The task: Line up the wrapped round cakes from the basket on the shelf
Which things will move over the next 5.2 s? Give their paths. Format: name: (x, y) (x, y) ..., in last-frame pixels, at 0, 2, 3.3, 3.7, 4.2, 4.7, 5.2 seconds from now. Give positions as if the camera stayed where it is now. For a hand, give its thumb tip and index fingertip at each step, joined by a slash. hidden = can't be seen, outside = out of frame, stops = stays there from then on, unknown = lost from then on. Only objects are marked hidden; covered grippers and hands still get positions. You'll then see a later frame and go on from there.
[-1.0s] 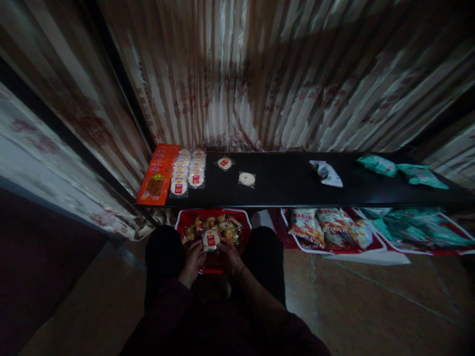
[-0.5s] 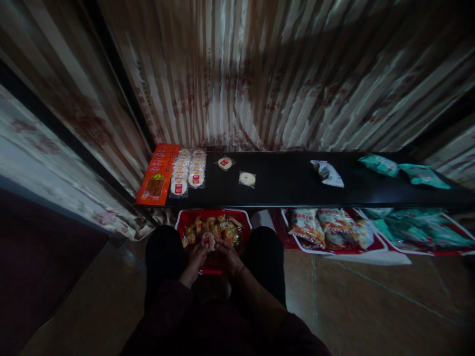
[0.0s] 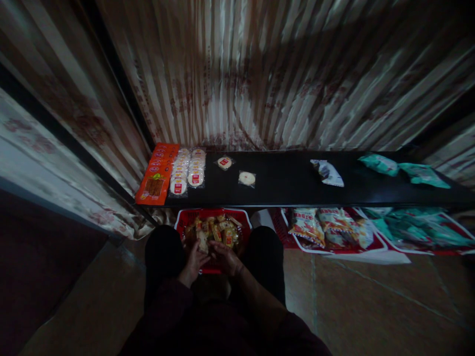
wrapped round white cake with red label: (203, 242) (207, 230) (200, 196) (200, 191) (200, 187) (198, 184) (199, 184)
left hand: (198, 243)/(204, 242) (200, 236)/(201, 229) (191, 206)/(191, 196) (193, 204)/(194, 194) (194, 202)/(196, 191) (194, 199)/(197, 188) (194, 194)/(193, 182)
right hand: (215, 248)/(212, 243) (210, 232)/(210, 229) (207, 196)/(206, 194) (207, 191)/(205, 190) (207, 187)/(206, 187) (205, 184)/(204, 184) (204, 185)/(206, 181)

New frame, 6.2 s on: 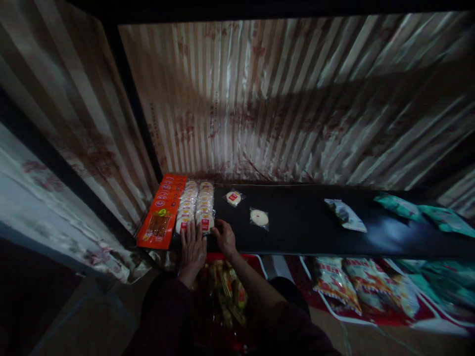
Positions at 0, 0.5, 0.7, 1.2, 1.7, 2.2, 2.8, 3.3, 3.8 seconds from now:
wrapped round white cake with red label: hidden hidden hidden hidden (230, 279) (228, 288) (220, 288) (219, 293) (214, 302)
left hand: (203, 239)/(200, 224) (201, 263)/(200, 246) (204, 294)/(208, 272) (216, 317)/(217, 313) (215, 296)/(212, 298) (211, 299)/(209, 298) (211, 302)/(210, 295) (215, 303)/(213, 296) (212, 303)/(209, 298)
right hand: (214, 228)/(216, 221) (223, 244)/(218, 239) (227, 272)/(221, 268) (246, 279)/(248, 264) (226, 310)/(220, 298) (235, 297)/(231, 291) (228, 307)/(223, 294) (224, 313)/(220, 292) (224, 314)/(219, 302)

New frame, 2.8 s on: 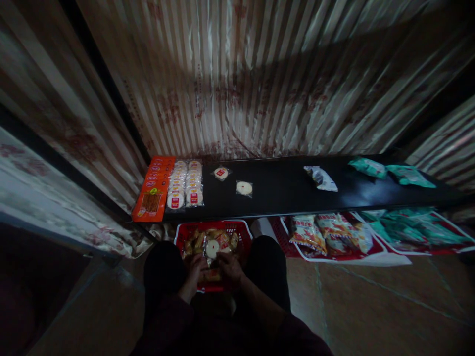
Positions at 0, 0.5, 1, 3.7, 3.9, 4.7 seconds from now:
wrapped round white cake with red label: (212, 248) (211, 252) (207, 258) (214, 260) (214, 258) (213, 254)
left hand: (205, 258)/(204, 255) (208, 259)/(207, 255) (205, 259)/(203, 257) (213, 267)/(214, 259) (213, 272)/(214, 261) (213, 265)/(212, 261)

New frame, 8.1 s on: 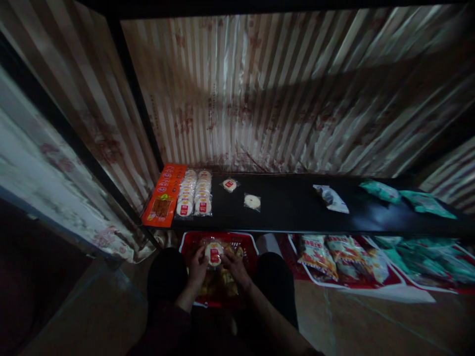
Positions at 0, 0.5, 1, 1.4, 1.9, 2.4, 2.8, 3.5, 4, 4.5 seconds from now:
wrapped round white cake with red label: (215, 254) (210, 234) (205, 214) (204, 210) (204, 208) (201, 204) stops
left hand: (209, 252)/(206, 248) (202, 240)/(200, 234) (198, 222)/(198, 215) (198, 220)/(198, 210) (200, 220)/(204, 212) (198, 221)/(203, 212) (191, 215)/(189, 204) (194, 211)/(190, 199) (200, 210)/(198, 195) (200, 210)/(197, 196)
right hand: (221, 254)/(216, 255) (215, 238)/(212, 237) (211, 218)/(209, 217) (211, 214)/(209, 214) (212, 214)/(211, 211) (205, 207)/(209, 195) (203, 205)/(209, 195) (201, 204)/(207, 195) (207, 194)/(213, 189) unknown

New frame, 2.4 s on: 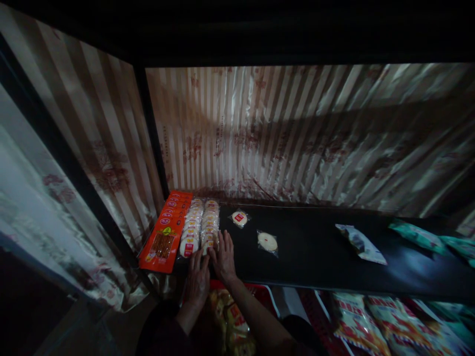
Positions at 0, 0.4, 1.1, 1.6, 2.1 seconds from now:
left hand: (203, 267)/(209, 254) (195, 258)/(193, 243) (198, 252)/(194, 236) (206, 251)/(204, 233) (206, 251)/(203, 234)
right hand: (211, 248)/(216, 233) (209, 245)/(215, 232) (207, 244)/(213, 231) (214, 231)/(220, 224) unknown

